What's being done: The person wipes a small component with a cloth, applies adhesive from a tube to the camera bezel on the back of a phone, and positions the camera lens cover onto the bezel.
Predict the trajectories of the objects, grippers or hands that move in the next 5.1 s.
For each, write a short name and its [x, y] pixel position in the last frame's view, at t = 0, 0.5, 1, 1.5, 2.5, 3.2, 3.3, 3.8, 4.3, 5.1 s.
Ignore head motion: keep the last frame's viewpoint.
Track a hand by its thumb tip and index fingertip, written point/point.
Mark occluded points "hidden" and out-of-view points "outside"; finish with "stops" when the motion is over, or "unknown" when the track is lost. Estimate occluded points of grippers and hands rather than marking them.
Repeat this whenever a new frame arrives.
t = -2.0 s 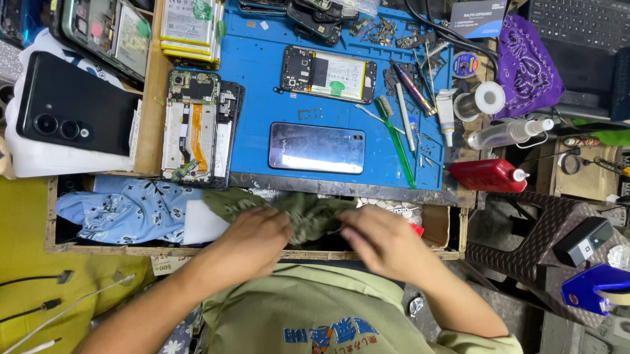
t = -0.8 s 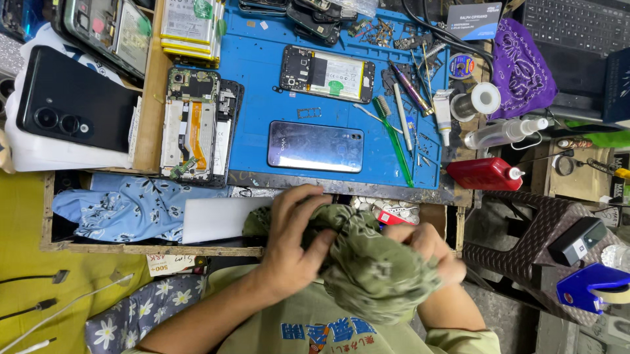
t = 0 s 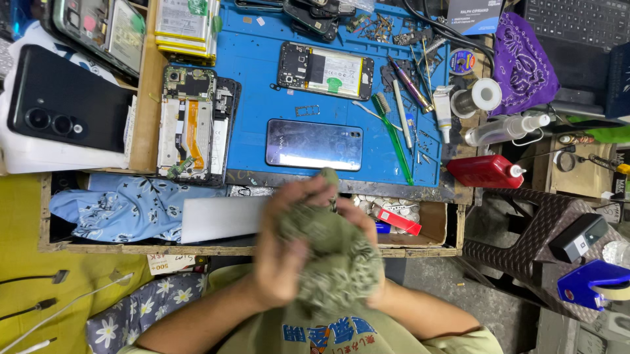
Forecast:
olive green patterned cloth: [330, 251] [320, 229] [298, 234] [316, 223] stops
tiny black camera lens cover: [275, 88] [275, 88] hidden hidden hidden [353, 149] [354, 149] [366, 142] [363, 145] [363, 148]
left hand: [283, 225]/[290, 174] [267, 157]/[276, 141] [270, 91]/[271, 87] [270, 96]/[269, 94] [295, 115]/[291, 98] [351, 156]/[346, 136] [352, 154]/[347, 137] [357, 153]/[355, 138] [357, 151]/[357, 148] [358, 152]/[361, 158]
right hand: [351, 274]/[341, 222] [331, 238]/[326, 207] [302, 252]/[298, 196] [338, 185]/[337, 155] [379, 135]/[380, 112] [359, 156]/[360, 147] [360, 157]/[363, 148] [370, 148]/[380, 138] [369, 151]/[374, 147] [368, 151]/[374, 148]

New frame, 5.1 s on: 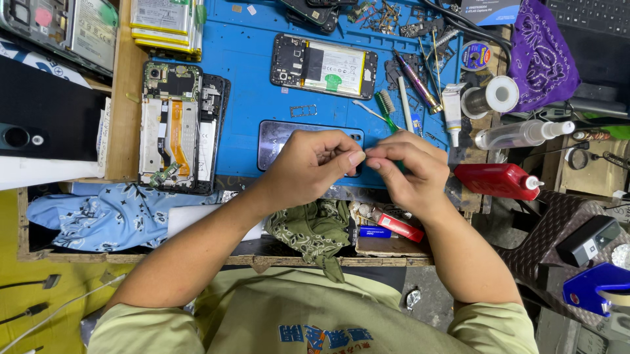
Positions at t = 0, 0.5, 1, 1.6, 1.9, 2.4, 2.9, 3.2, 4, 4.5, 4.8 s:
left hand: [358, 158]/[362, 163] [357, 158]/[362, 152] [357, 155]/[363, 151] [354, 155]/[357, 152] [358, 156]/[357, 153] [358, 159]/[362, 148] [361, 161]/[364, 162] [360, 162]/[358, 166] stops
right hand: [370, 156]/[375, 152] [371, 158]/[377, 151] [368, 163]/[379, 156] [365, 159]/[375, 152] [366, 158]/[372, 153] [370, 157]/[381, 149] [362, 166]/[373, 153] [360, 166]/[377, 155] [369, 160]/[379, 154] stops

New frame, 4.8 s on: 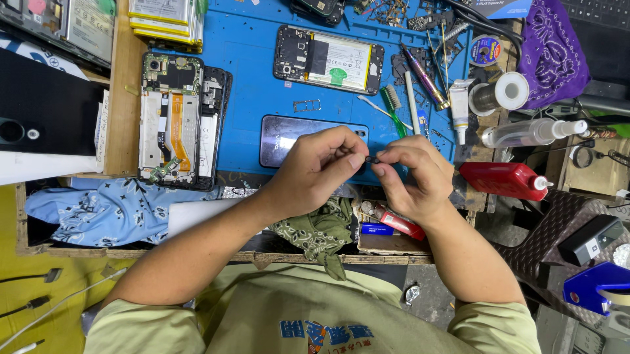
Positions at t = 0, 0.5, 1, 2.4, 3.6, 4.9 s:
olive green patterned cloth: [315, 229] [315, 229] [315, 229] [315, 229] [330, 252] [313, 228]
left hand: [359, 161]/[360, 164] [363, 168]/[361, 167] [362, 170]/[360, 169] [311, 120]/[310, 113] [330, 244]/[341, 245] [330, 126]/[339, 118]
right hand: [375, 160]/[387, 153] [372, 162]/[384, 157] [373, 161]/[383, 156] [346, 151]/[346, 138] [410, 132]/[415, 113] [455, 127]/[461, 95]

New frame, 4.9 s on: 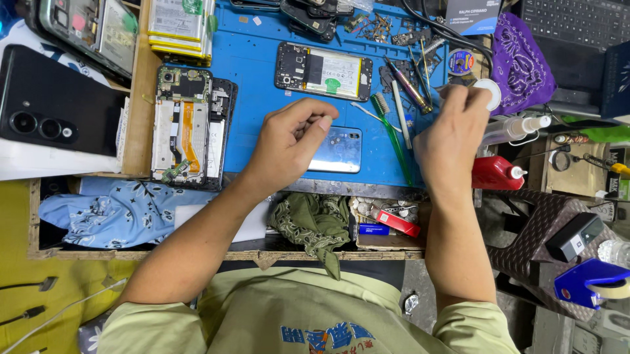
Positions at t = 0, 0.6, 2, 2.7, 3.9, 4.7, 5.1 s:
white adhesive tube: [445, 96] [371, 125] [403, 107] [386, 128] [381, 130] stops
small white tube cap: hidden [335, 130] [323, 117] stops
left hand: [326, 123]/[334, 116] [337, 129]/[339, 125] [318, 179]/[314, 123] [316, 176]/[315, 126] stops
right hand: [440, 126]/[443, 96] [382, 129]/[379, 98] [409, 114]/[408, 97] [384, 130]/[386, 118] [378, 133]/[378, 123] stops

